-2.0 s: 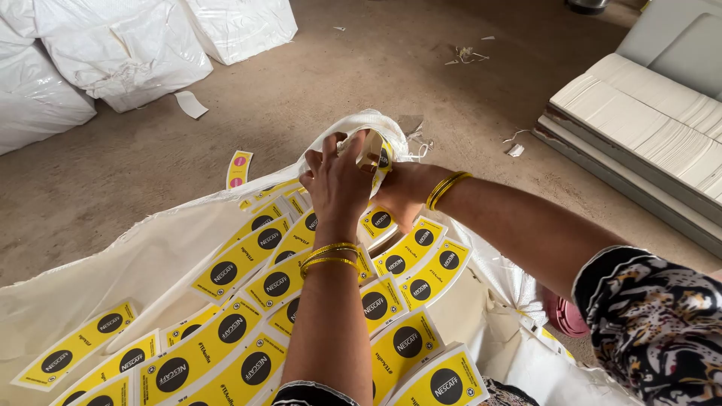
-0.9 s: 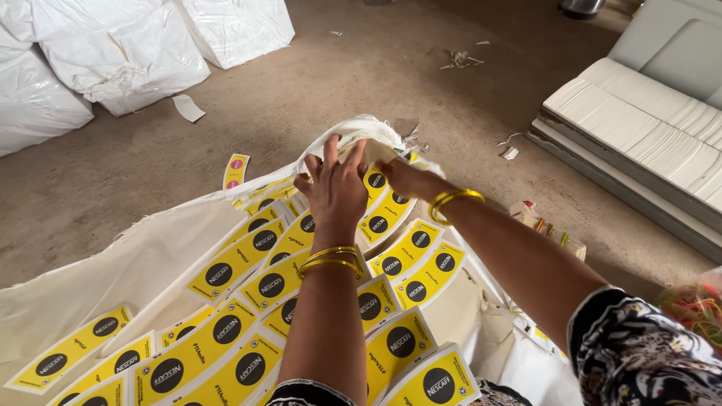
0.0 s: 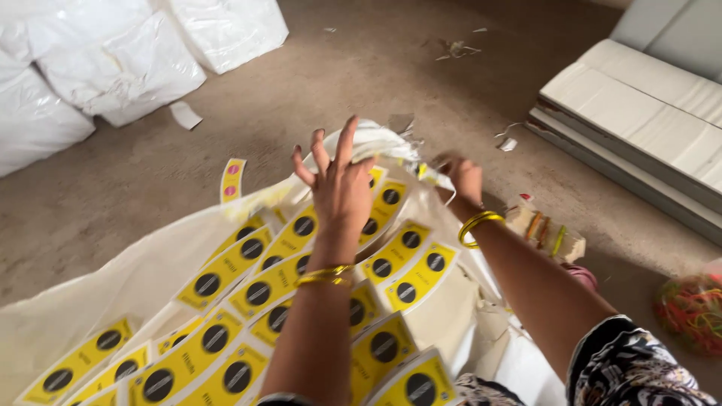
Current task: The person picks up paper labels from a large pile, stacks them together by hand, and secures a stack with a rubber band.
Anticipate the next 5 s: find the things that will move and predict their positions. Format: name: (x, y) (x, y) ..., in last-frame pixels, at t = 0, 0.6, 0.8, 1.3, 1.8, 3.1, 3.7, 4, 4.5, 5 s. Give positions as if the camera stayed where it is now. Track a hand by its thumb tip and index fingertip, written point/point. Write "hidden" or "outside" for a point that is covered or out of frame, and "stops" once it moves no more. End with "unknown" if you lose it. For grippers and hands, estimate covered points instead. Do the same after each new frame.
white woven sack: (305, 284) (381, 253) (386, 250) (380, 247) (379, 247) (368, 249) (345, 276) (341, 270) (306, 305) (306, 305)
thick stack of yellow labels: (376, 205) (376, 205) (376, 205) (376, 205) (376, 205) (376, 205) (376, 205) (376, 205) (360, 210) (360, 202)
left hand: (368, 175)/(372, 170) (408, 153)/(402, 145) (424, 156)/(399, 141) (399, 166)/(394, 154) (408, 147)/(408, 144) (338, 126)/(368, 115) (318, 175)/(312, 173) (323, 141)/(318, 140) (361, 181)/(337, 197) (388, 234)/(335, 175)
right hand: (424, 174)/(446, 155) (423, 182)/(425, 173) (426, 185)/(425, 174) (437, 179)/(436, 172) (415, 175)/(419, 173) (418, 179)/(415, 158) (456, 148)/(446, 144) (396, 157)/(400, 172) (394, 171)/(397, 192) (372, 160)/(391, 179)

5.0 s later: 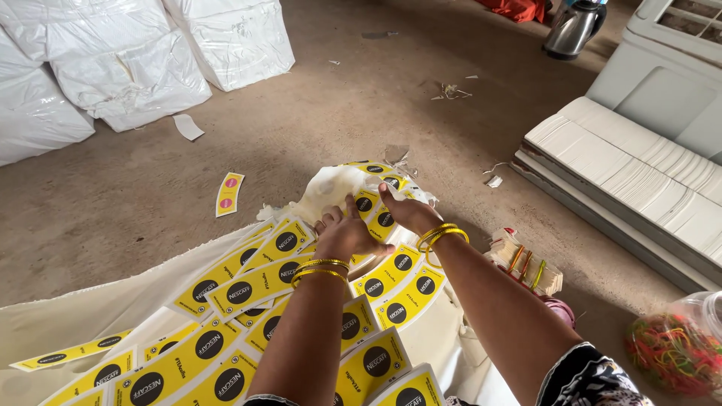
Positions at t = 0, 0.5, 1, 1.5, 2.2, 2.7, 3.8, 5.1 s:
thick stack of yellow labels: (368, 223) (369, 223) (369, 218) (370, 220) (372, 219) (374, 226) (368, 219) (517, 310)
left hand: (393, 255)/(344, 197) (380, 263)/(351, 187) (379, 256)/(348, 181) (391, 233)/(333, 172) (386, 237)/(344, 192) (382, 244)/(344, 203) (375, 241)/(340, 196) (302, 240)/(259, 218)
right hand: (380, 185)/(395, 204) (372, 186)/(380, 213) (361, 206)/(370, 212) (375, 218)/(374, 218) (379, 223)/(373, 217) (400, 253)/(398, 230) (365, 207)/(369, 196) (536, 297)/(519, 285)

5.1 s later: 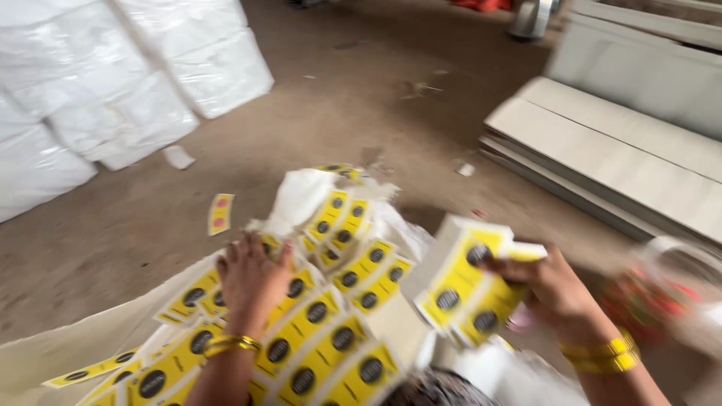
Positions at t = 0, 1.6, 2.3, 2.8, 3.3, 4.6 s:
thick stack of yellow labels: (476, 282) outside outside outside outside outside
left hand: (288, 244)/(249, 230) outside outside unknown
right hand: (489, 268)/(478, 260) outside outside outside outside outside

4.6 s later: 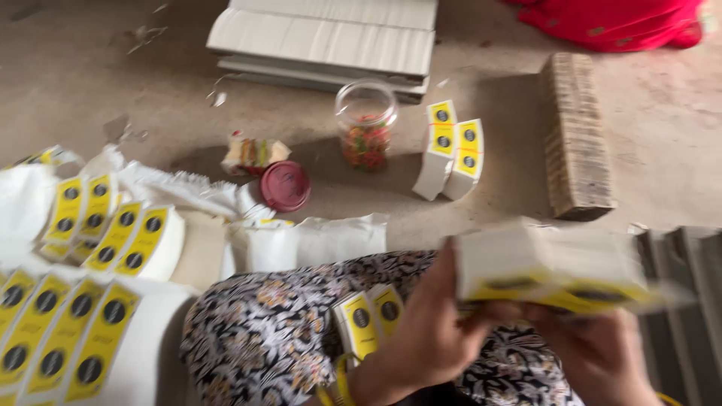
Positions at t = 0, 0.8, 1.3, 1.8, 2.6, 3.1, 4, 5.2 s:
thick stack of yellow labels: (547, 274) (525, 280) (503, 293) (470, 277) (530, 277) (468, 282) (450, 307) (517, 299)
left hand: (502, 301)/(474, 246) (528, 283)/(504, 255) (502, 280)/(480, 252) (458, 266)/(441, 244) (495, 246)/(489, 232) (465, 258)/(449, 240) (432, 299)/(431, 282) (497, 261)/(477, 235)
right hand: (526, 316)/(534, 286) (532, 299)/(526, 286) (508, 302)/(500, 289) (482, 293)/(486, 268) (546, 306)/(550, 281) (486, 278)/(480, 272) (484, 304)/(472, 287) (511, 324)/(508, 275)

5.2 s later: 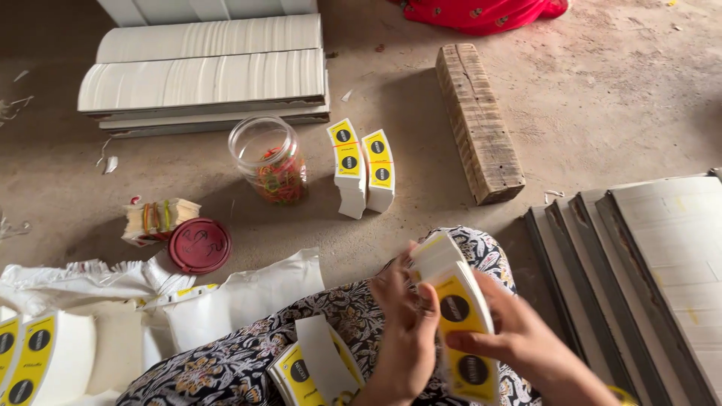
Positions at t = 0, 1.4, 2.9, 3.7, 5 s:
thick stack of yellow labels: (457, 316) (481, 300) (486, 299) (479, 289) (499, 299)
left hand: (425, 288)/(406, 254) (406, 265)/(427, 233) (442, 295)/(501, 262) (437, 275)/(427, 232) (507, 275)/(480, 238)
right hand: (456, 344)/(449, 283) (469, 342)/(494, 253) (590, 274)/(517, 258) (467, 333)/(509, 242) (487, 335)/(514, 264)

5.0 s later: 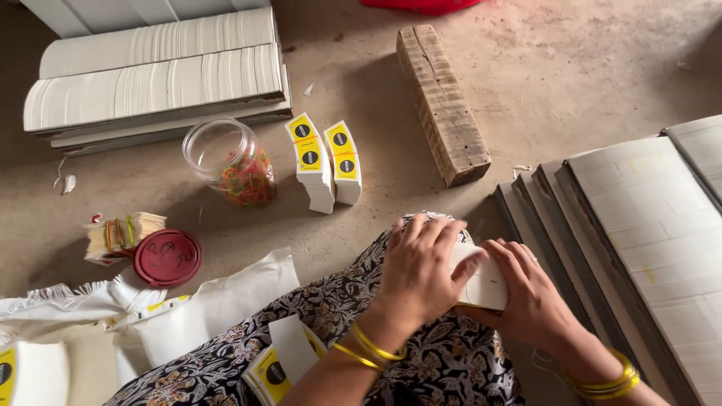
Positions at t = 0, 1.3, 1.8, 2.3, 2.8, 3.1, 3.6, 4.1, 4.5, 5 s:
thick stack of yellow labels: (470, 277) (264, 273) (247, 257) (262, 279) (266, 293) stops
double stack of yellow labels: (284, 367) (284, 367) (284, 367) (284, 367) (284, 367) (284, 367) (284, 367) (284, 367) (284, 367) (309, 393)
single yellow label with white back: (293, 346) (293, 346) (293, 346) (293, 346) (293, 346) (311, 374) (309, 376) (311, 354) (294, 372) outside
left hand: (472, 251)/(448, 218) (239, 275)/(244, 276) (224, 270)/(229, 273) (238, 287)/(241, 298) (215, 298)/(191, 290) (249, 399)/(247, 391) (257, 404)/(254, 394) (261, 403)/(261, 395) (302, 394)/(283, 385) outside/(248, 398)
right hand: (463, 315)/(482, 240) (295, 256)/(297, 262) (281, 244)/(285, 245) (290, 269)/(291, 262) (286, 259)/(297, 236) (302, 377)/(320, 342) (313, 399)/(320, 334) (316, 325)/(317, 314) (316, 332)/(309, 346) (322, 372)/(339, 358)

